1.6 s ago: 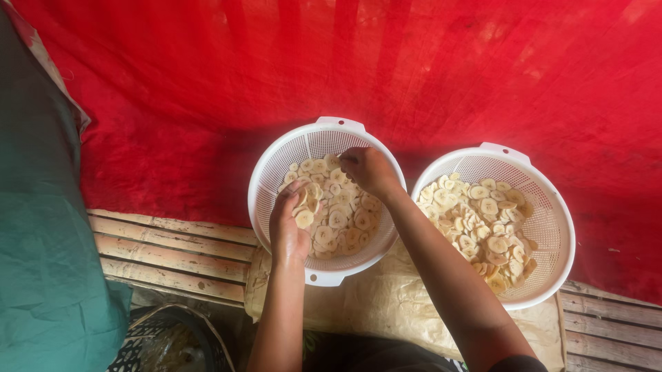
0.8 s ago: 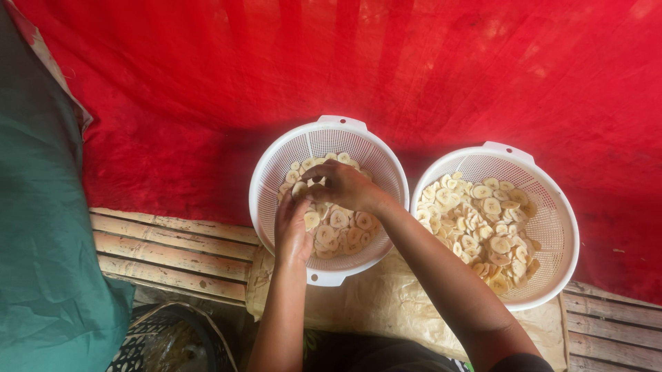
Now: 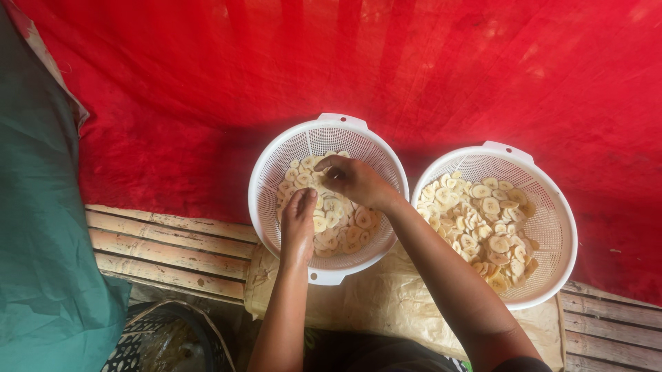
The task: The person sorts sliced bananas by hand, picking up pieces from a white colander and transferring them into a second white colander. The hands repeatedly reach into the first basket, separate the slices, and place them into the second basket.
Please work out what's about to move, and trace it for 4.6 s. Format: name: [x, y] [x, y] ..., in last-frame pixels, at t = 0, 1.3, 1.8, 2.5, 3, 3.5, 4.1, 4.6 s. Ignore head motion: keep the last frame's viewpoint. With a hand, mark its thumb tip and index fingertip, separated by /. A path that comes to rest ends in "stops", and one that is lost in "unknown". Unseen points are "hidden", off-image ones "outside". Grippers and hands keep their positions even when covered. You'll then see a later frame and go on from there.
handful of banana slices: [322, 214] [326, 212] [297, 202] [307, 205] [303, 205] [283, 205] [288, 204] [305, 212]
left hand: [315, 190]/[321, 192] [317, 191]/[324, 191] [291, 193]/[280, 183] [305, 192]/[296, 180] [295, 189]/[292, 183] [273, 193]/[264, 184] [270, 194]/[276, 182] [293, 189]/[298, 182]
right hand: [322, 183]/[319, 173] [335, 179]/[333, 173] [334, 167]/[331, 153] [313, 190]/[308, 175] [317, 190]/[315, 182] [325, 170]/[325, 173] [307, 180]/[304, 174] [313, 184]/[309, 183]

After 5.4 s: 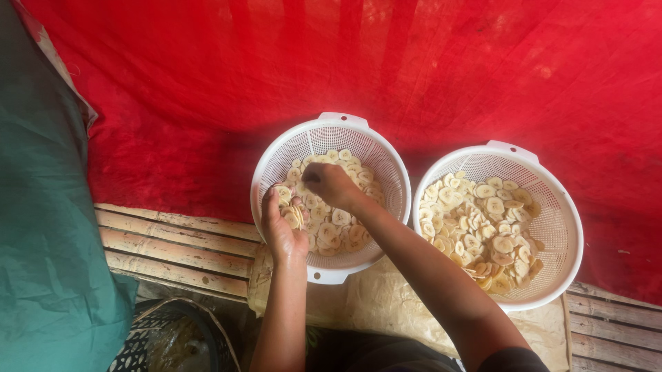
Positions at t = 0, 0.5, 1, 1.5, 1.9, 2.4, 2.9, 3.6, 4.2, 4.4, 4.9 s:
handful of banana slices: [291, 210] [300, 209] [305, 212] [308, 212] [312, 215] [293, 212] [292, 213] [306, 213] [309, 210] [313, 210] [320, 218]
left hand: [272, 190]/[280, 187] [285, 193]/[289, 178] [293, 193]/[297, 187] [293, 192]/[301, 182] [305, 193]/[308, 188] [275, 194]/[276, 188] [274, 195]/[277, 189] [298, 201]/[300, 182] [301, 199]/[299, 182] [307, 196]/[305, 187] [313, 197]/[314, 189]
right hand: [307, 186]/[306, 182] [306, 188]/[309, 183] [313, 191]/[318, 188] [313, 196]/[320, 191] [323, 180]/[318, 176] [323, 172]/[321, 167] [315, 183]/[314, 182] [392, 143]/[386, 137] [430, 138]/[421, 131] [422, 137]/[417, 134] [330, 196]/[327, 187]

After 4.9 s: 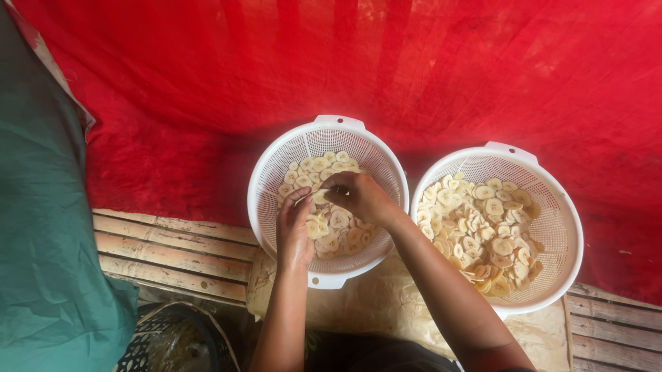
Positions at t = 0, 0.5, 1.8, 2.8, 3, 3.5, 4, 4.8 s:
handful of banana slices: [317, 219] [316, 219] [319, 230] [323, 232] [321, 228] [319, 228] [316, 230] [308, 213]
left hand: [309, 198]/[310, 190] [312, 200]/[305, 187] [316, 200]/[317, 199] [323, 203]/[321, 194] [323, 203]/[321, 193] [315, 199]/[318, 196] [309, 196]/[313, 201] [305, 203]/[294, 185]
right hand: [326, 197]/[323, 188] [333, 202]/[330, 193] [331, 190]/[330, 188] [334, 201]/[331, 197] [345, 188]/[342, 188] [362, 175]/[362, 175] [333, 193]/[332, 187] [331, 214]/[329, 214]

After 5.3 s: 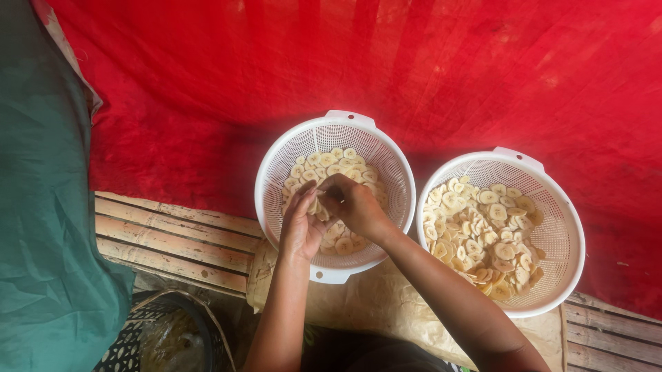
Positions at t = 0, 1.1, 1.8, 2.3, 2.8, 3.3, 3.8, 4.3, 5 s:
handful of banana slices: [317, 207] [308, 212] [318, 215] [325, 215] [321, 212] [321, 214] [310, 206] [314, 202] [305, 198]
left hand: [314, 192]/[317, 183] [302, 187]/[296, 187] [313, 190]/[318, 190] [327, 193]/[329, 192] [322, 192]/[324, 191] [324, 192]/[325, 195] [296, 186]/[309, 184] [306, 194]/[302, 179] [291, 198]/[293, 175]
right hand: [324, 198]/[324, 188] [331, 238]/[333, 235] [421, 148]/[420, 124] [335, 198]/[331, 178] [362, 200]/[359, 200] [356, 186]/[347, 177] [376, 198]/[374, 197] [326, 204]/[325, 192] [329, 193]/[320, 195]

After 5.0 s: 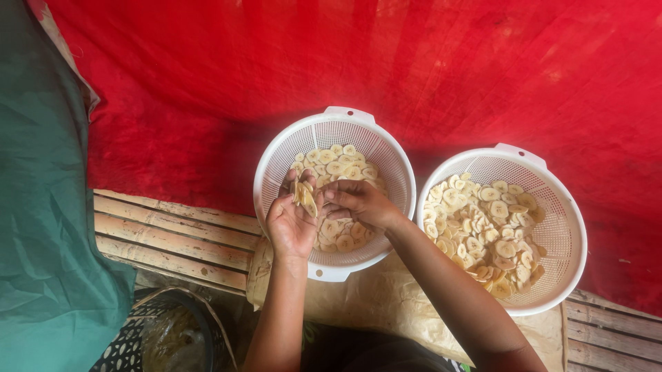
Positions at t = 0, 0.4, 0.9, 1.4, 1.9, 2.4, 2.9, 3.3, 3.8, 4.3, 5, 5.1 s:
handful of banana slices: [305, 196] [312, 200] [298, 200] [302, 200] [311, 198] [305, 202] [303, 208] [315, 215] [304, 195] [309, 198] stops
left hand: [291, 196]/[293, 173] [298, 199]/[302, 170] [287, 185]/[289, 177] [295, 191]/[293, 174] [310, 192]/[304, 177] [299, 186]/[304, 183] [291, 183]/[294, 184] [313, 187]/[316, 188] [298, 189]/[295, 176] [303, 195]/[299, 180] [313, 191]/[304, 186] [308, 190]/[299, 184]
right hand: [330, 191]/[321, 193] [335, 190]/[327, 194] [327, 210]/[329, 209] [332, 192]/[329, 191] [332, 186]/[330, 183] [337, 184]/[334, 183] [326, 236]/[332, 238] [325, 186]/[323, 179] [337, 242]/[334, 245] [335, 209]/[332, 209] [322, 208]/[327, 206] [329, 203]/[331, 201]

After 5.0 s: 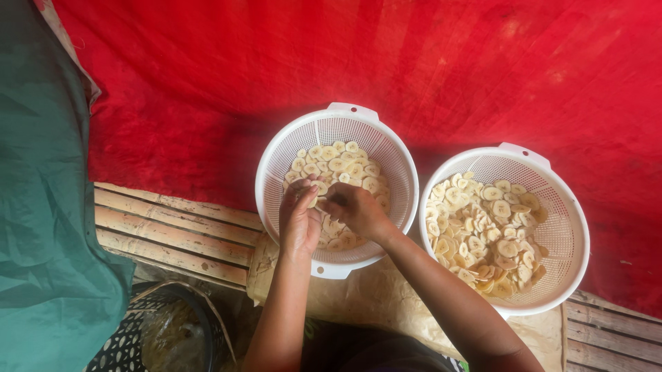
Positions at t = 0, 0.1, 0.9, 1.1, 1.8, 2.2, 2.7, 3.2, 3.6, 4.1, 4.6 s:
handful of banana slices: [314, 196] [312, 195] [304, 194] [307, 195] [312, 198] [310, 199] [315, 206] [324, 211] [325, 212] hidden hidden
left hand: [314, 188]/[305, 183] [310, 187]/[301, 180] [299, 187]/[295, 182] [301, 186]/[296, 180] [307, 189]/[303, 181] [306, 187]/[301, 182] [313, 188]/[309, 184] [325, 189]/[324, 186] [325, 189]/[323, 188] [312, 153]/[312, 153] [311, 152]/[311, 152]
right hand: [323, 205]/[328, 203] [330, 200]/[333, 198] [372, 164]/[371, 164] [376, 151]/[374, 153] [369, 166]/[373, 168] [361, 165]/[370, 167] [349, 170]/[351, 172] [352, 188]/[348, 179] [341, 189]/[339, 185] [428, 148]/[423, 145] [420, 154]/[419, 151]

